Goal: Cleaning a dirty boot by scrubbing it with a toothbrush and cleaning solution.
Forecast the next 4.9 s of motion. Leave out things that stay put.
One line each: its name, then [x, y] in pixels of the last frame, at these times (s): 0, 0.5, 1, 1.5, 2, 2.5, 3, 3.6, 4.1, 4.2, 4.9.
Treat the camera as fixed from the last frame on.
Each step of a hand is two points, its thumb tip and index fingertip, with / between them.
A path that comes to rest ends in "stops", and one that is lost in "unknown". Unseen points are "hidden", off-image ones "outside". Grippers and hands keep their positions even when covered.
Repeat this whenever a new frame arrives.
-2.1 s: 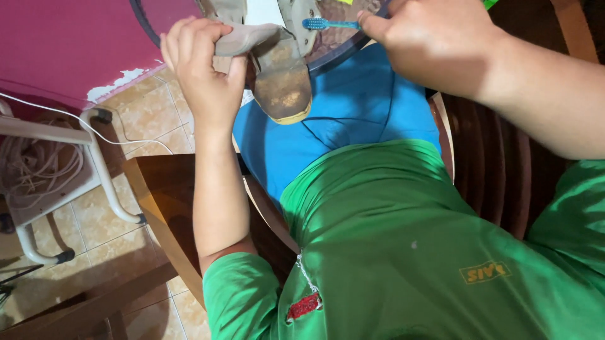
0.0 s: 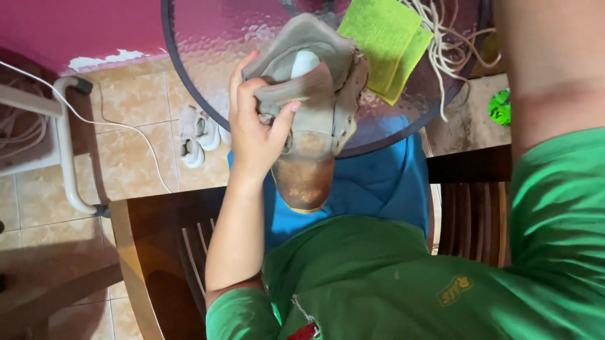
dirty grey-brown boot: [302, 115] [301, 111] [327, 116] [329, 111] [326, 112] [334, 124] [340, 121] [349, 124] [345, 125] [348, 121] [338, 119]
blue toothbrush: hidden hidden [370, 126] [374, 135] [372, 148] [378, 141] [389, 150] [395, 147] [385, 145] [374, 125] [395, 158]
left hand: [295, 100]/[270, 87] [280, 87]/[253, 85] [294, 84]/[265, 75] [294, 83]/[278, 58] [286, 88]/[277, 74] [309, 87]/[297, 85] [305, 90]/[292, 66] [315, 94]/[305, 72] [313, 97]/[304, 75] [315, 100]/[304, 77] [307, 91]/[295, 70]

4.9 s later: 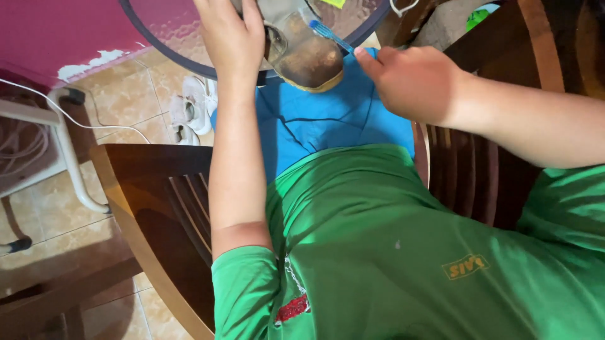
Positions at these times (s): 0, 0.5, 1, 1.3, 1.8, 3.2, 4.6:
dirty grey-brown boot: [284, 19] [284, 19] [283, 13] [277, 0] [272, 1] [289, 33] [289, 41]
blue toothbrush: [347, 47] [348, 42] [346, 42] [324, 22] [327, 33] [325, 71] [312, 76]
left hand: outside outside outside outside outside [255, 48]/[255, 33] [259, 62]/[246, 45]
right hand: [391, 78]/[356, 46] [387, 70]/[356, 39] [381, 68]/[354, 35] [361, 57]/[335, 21] [370, 68]/[338, 32] [356, 84]/[329, 66] [349, 94]/[321, 76]

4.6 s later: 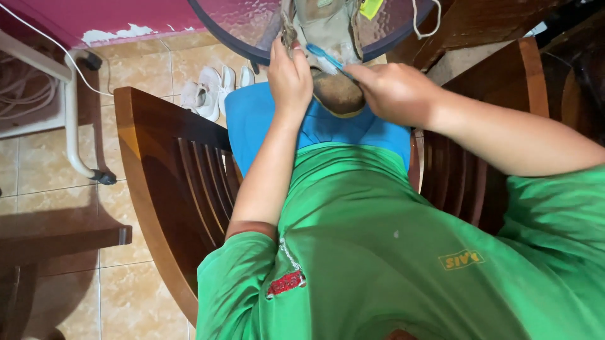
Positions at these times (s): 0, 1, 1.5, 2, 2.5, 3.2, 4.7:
blue toothbrush: [340, 67] [342, 68] [341, 67] [339, 64] [343, 67] [347, 70] [358, 67]
right hand: [370, 89]/[347, 68] [372, 93]/[348, 72] [370, 88]/[346, 68] [368, 88]/[344, 66] [372, 90]/[347, 68] [382, 92]/[353, 71] [398, 95]/[363, 67]

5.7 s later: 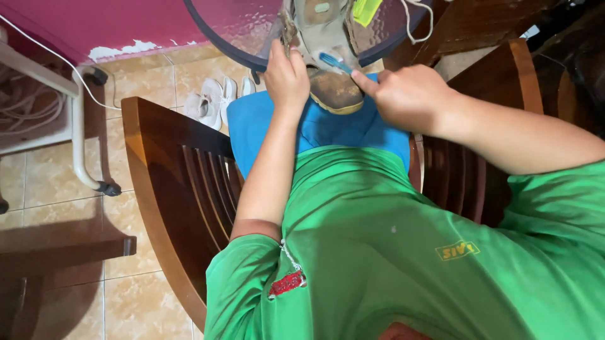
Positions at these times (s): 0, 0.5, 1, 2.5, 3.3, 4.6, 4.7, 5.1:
blue toothbrush: [351, 71] [346, 58] [351, 63] [356, 75] [349, 71] [370, 62] [362, 50] [377, 55]
right hand: [392, 98]/[355, 72] [375, 84]/[352, 60] [379, 86]/[355, 63] [382, 96]/[358, 74] [381, 91]/[354, 72] [408, 84]/[375, 62] [397, 78]/[367, 51] [409, 81]/[379, 55]

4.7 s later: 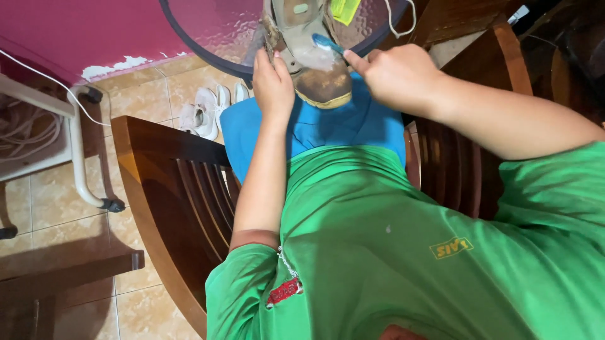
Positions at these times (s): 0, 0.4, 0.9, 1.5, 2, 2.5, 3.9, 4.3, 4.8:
blue toothbrush: [343, 52] [358, 55] [364, 59] [353, 59] [345, 69] [341, 73] [346, 74] stops
left hand: [275, 54]/[274, 58] [276, 58]/[271, 55] [279, 60]/[269, 51] [280, 63]/[268, 48] stops
right hand: [380, 76]/[348, 52] [393, 79]/[361, 55] [398, 83]/[365, 57] [382, 80]/[356, 60] [375, 86]/[349, 70] [371, 88]/[344, 72] [382, 87]/[348, 70] [376, 86]/[348, 73] [377, 90]/[348, 75]

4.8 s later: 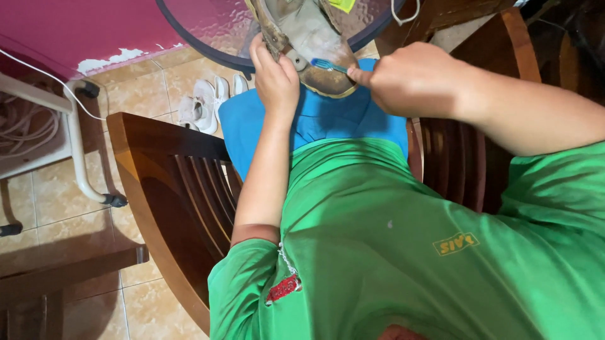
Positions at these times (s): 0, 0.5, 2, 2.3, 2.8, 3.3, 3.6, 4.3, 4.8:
blue toothbrush: [345, 71] [345, 64] [345, 66] [322, 55] [328, 50] [328, 57] [322, 55] [344, 65] [344, 63]
left hand: [281, 57]/[267, 39] [279, 55]/[267, 40] [278, 56]/[268, 39] [282, 50]/[269, 35] [299, 53]/[275, 19] [299, 57]/[280, 32] [297, 58]/[287, 52] [296, 60]/[282, 40] [296, 63]/[285, 49]
right hand: [377, 84]/[348, 69] [378, 79]/[346, 60] [376, 77]/[348, 66] [353, 72]/[329, 56] [359, 64]/[333, 52] [357, 72]/[333, 59] [352, 75]/[326, 56] [382, 74]/[345, 64] [377, 76]/[347, 62]

